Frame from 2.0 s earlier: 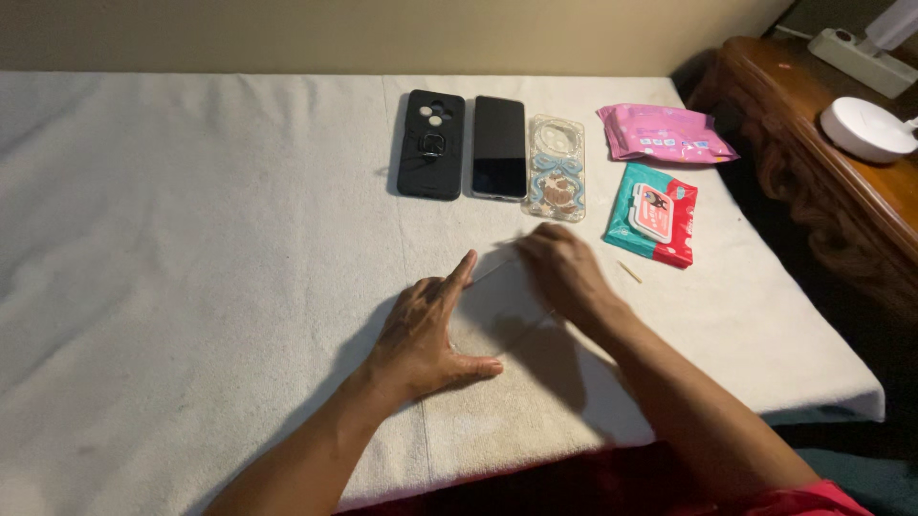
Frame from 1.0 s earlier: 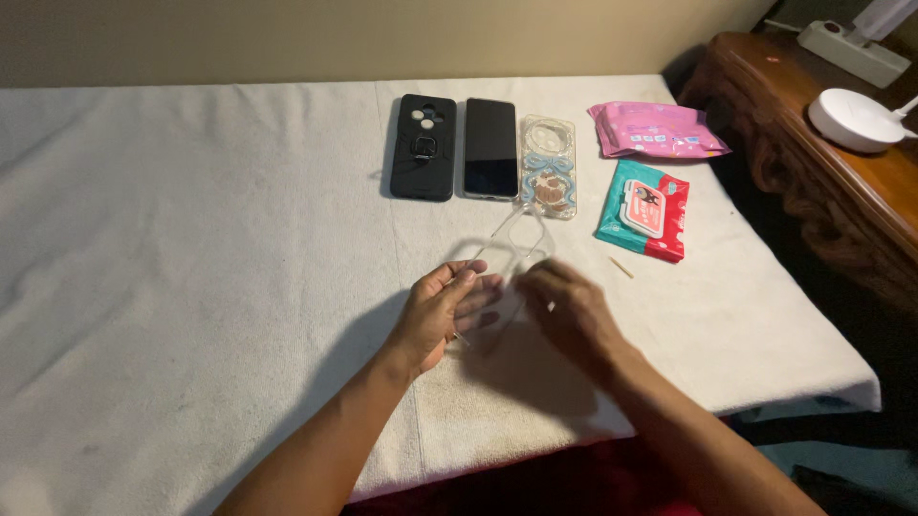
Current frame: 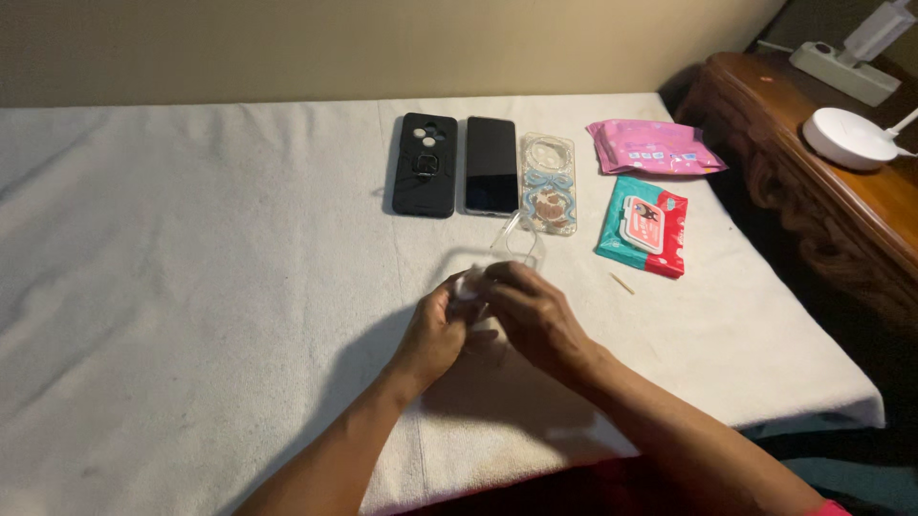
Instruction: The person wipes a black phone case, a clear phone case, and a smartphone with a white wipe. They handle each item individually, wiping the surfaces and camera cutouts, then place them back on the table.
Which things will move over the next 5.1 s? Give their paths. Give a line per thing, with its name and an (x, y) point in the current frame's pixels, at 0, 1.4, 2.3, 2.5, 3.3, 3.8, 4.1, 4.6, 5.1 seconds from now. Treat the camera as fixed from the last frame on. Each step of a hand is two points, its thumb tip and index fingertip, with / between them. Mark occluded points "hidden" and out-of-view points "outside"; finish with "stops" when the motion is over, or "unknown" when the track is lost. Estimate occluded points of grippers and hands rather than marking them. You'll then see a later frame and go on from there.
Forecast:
clear phone case: (502, 272) (486, 265) (490, 260) (485, 254) (488, 251) (486, 250) (484, 250) (489, 254) (470, 237)
crumpled white wipe: (470, 282) (470, 279) (529, 237) (478, 307) (465, 297) (454, 318) (528, 240) (502, 315) (494, 307)
left hand: (478, 301)/(492, 282) (436, 269)/(475, 259) (466, 283)/(476, 254) (445, 268)/(463, 246) (442, 270)/(466, 252) (447, 272)/(463, 255) (439, 268)/(455, 247) (490, 296)/(470, 249) (472, 258)/(447, 225)
right hand: (493, 301)/(478, 285) (488, 297)/(477, 278) (523, 249)/(522, 232) (484, 323)/(472, 300) (492, 303)/(473, 303) (470, 333)/(456, 316) (529, 249)/(525, 238) (475, 323)/(478, 306) (472, 310)/(472, 300)

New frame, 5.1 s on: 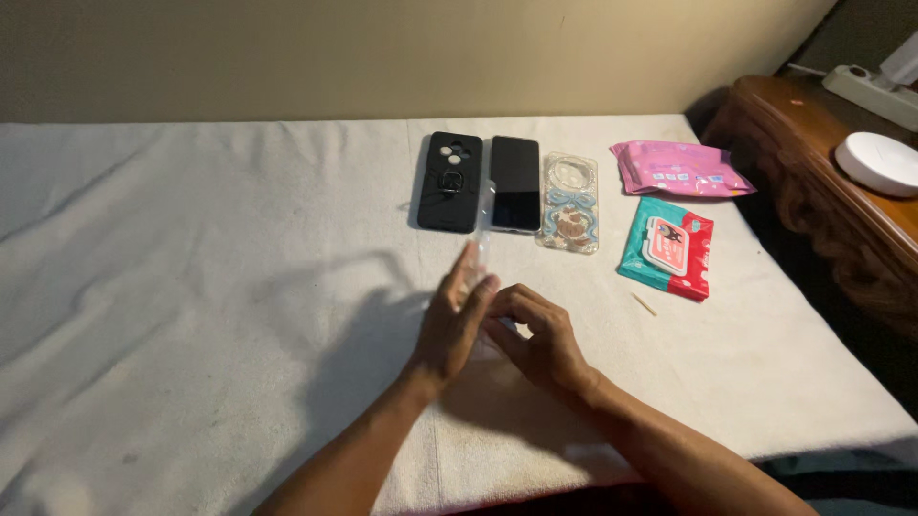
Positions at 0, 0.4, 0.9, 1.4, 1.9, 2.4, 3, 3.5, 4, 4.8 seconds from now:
clear phone case: (479, 258) (389, 184) (377, 182) stops
black phone case with ring: (450, 182) (450, 182) (450, 182) (450, 182) (450, 182) (457, 177) (450, 240) (502, 308) (504, 312) (513, 319)
crumpled white wipe: (509, 325) (491, 292) (485, 293) (484, 294) (489, 293) (489, 288) (516, 286) (537, 308) (514, 324) (546, 314)
left hand: (487, 277)/(465, 242) (425, 205)/(367, 177) (415, 187)/(367, 166) (413, 179)/(385, 156) (485, 201)/(468, 177) (485, 219)/(451, 167) (453, 291)/(405, 205) (492, 375)/(477, 271) (498, 381)/(480, 276) (495, 350)/(487, 317)
right hand: (488, 327)/(487, 318) (496, 305)/(495, 296) (494, 304)/(492, 295) (493, 303)/(490, 297) (497, 303)/(495, 295) (498, 300)/(496, 291) (524, 300)/(519, 288) (550, 330)/(535, 316) (529, 353)/(517, 334) (564, 328)/(550, 317)

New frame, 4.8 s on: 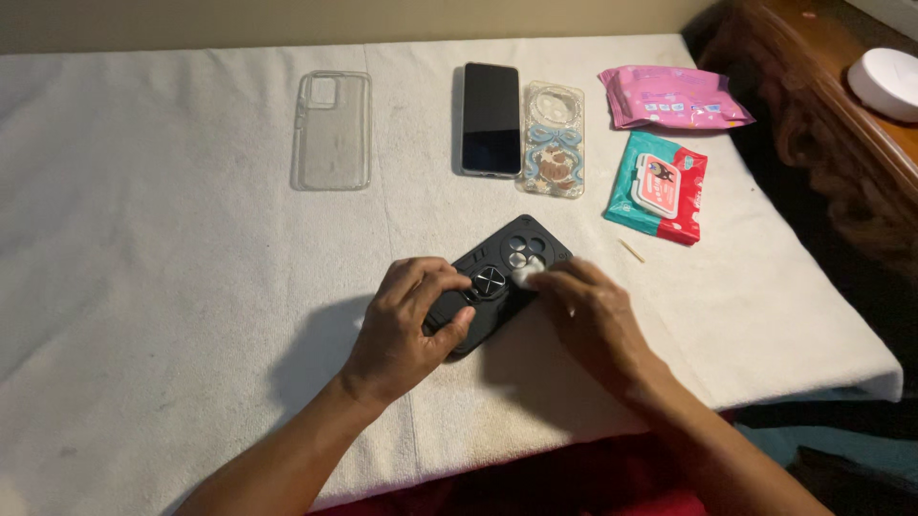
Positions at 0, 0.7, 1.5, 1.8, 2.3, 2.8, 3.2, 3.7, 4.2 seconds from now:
crumpled white wipe: (528, 272) (537, 274) (528, 275) (536, 250) (571, 259) (545, 222) (546, 234) (502, 235) (561, 270)
left hand: (473, 314)/(463, 280) (506, 294)/(501, 270) (517, 275)/(522, 262) (532, 251)/(536, 245) (560, 244)/(560, 244) (551, 230)/(549, 230) (550, 229)/(547, 224) (490, 240)/(490, 236) (543, 260)/(550, 259)
right hand: (546, 287)/(532, 276) (555, 292)/(542, 275) (566, 318)/(555, 278) (569, 317)/(563, 276) (570, 322)/(563, 280) (566, 319)/(562, 276) (561, 316)/(562, 275) (563, 318)/(562, 275) (596, 295)/(566, 286)

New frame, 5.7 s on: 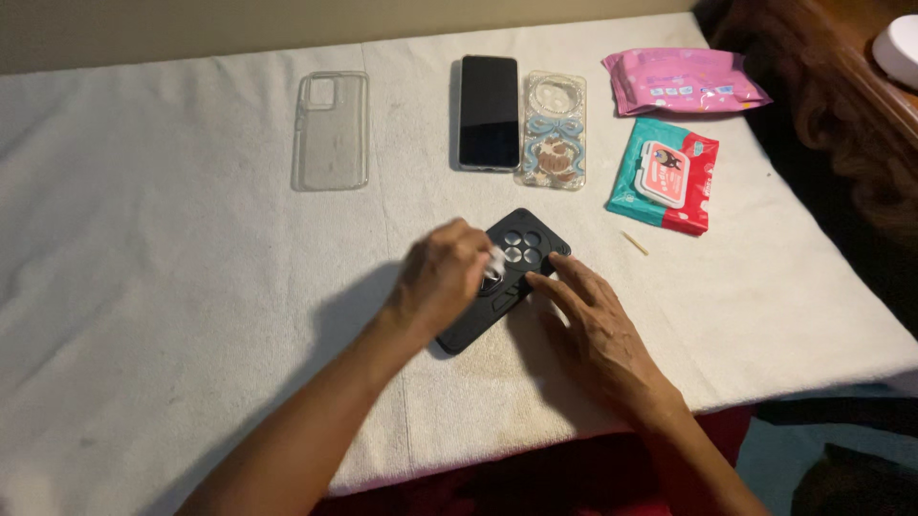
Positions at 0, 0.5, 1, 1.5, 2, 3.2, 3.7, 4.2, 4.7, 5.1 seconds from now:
crumpled white wipe: (495, 262) (499, 276) (505, 282) (478, 250) (474, 319) (519, 290) (519, 257) (558, 264) (564, 240) (520, 209)
left hand: (490, 265)/(492, 262) (495, 279)/(497, 275) (492, 276)/(494, 269) (471, 249)/(469, 248) (465, 340)/(469, 329) (512, 283)/(513, 268) (517, 262)/(515, 249) (555, 240)/(554, 239) (559, 233)/(556, 231) (514, 202)/(509, 197)

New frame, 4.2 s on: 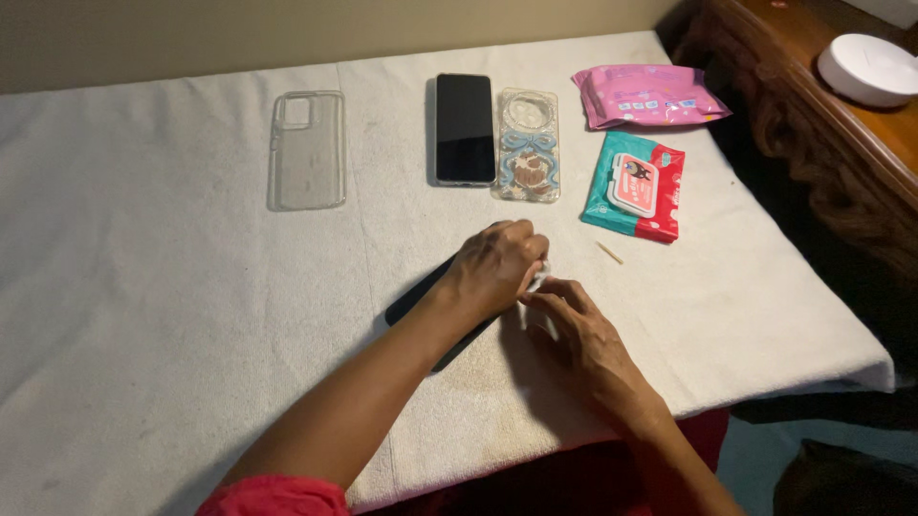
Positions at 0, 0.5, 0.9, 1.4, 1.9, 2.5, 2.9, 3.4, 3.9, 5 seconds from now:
crumpled white wipe: (538, 275) (543, 251) (498, 222) (514, 276) (551, 275) (523, 275) (491, 262) (502, 306) (450, 332) (489, 299)
left hand: (533, 251)/(532, 250) (537, 244)/(535, 242) (492, 214)/(487, 210) (506, 280)/(505, 274) (538, 265)/(535, 262) (510, 279)/(508, 275) (484, 262)/(483, 258) (490, 319)/(489, 313) (433, 342)/(435, 337) (475, 300)/(477, 293)

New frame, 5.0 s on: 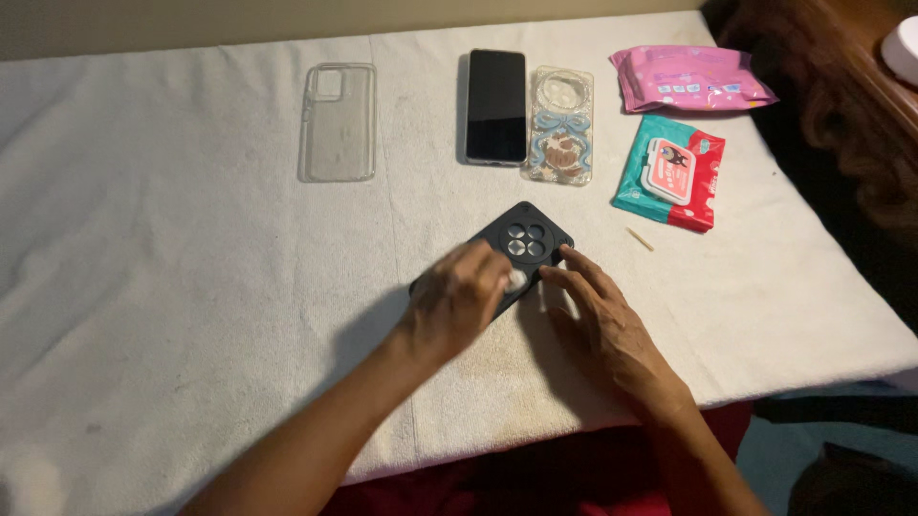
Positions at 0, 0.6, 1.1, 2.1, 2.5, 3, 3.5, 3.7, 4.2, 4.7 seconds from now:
black phone case with ring: (492, 272) (491, 273) (490, 271) (524, 280) (516, 270) (508, 266) (504, 264) (507, 263) (501, 270) (496, 259)
crumpled white wipe: (514, 280) (517, 291) (542, 274) (527, 257) (557, 258) (508, 268) (470, 282) (485, 269) (521, 208) (488, 307)
left hand: (499, 279)/(502, 272) (523, 290)/(524, 264) (496, 318)/(479, 241) (486, 268)/(535, 302) (478, 267)/(525, 295) (462, 257)/(514, 281) (462, 251)/(511, 283) (462, 258)/(509, 286) (461, 261)/(517, 286) (453, 256)/(502, 271)
right hand: (556, 312)/(545, 275) (541, 322)/(535, 276) (564, 313)/(552, 290) (534, 269)/(523, 250) (553, 264)/(553, 252) (519, 292)/(508, 273) (477, 325)/(459, 312) (506, 282)/(483, 266) (528, 215)/(522, 204) (501, 339)/(487, 323)

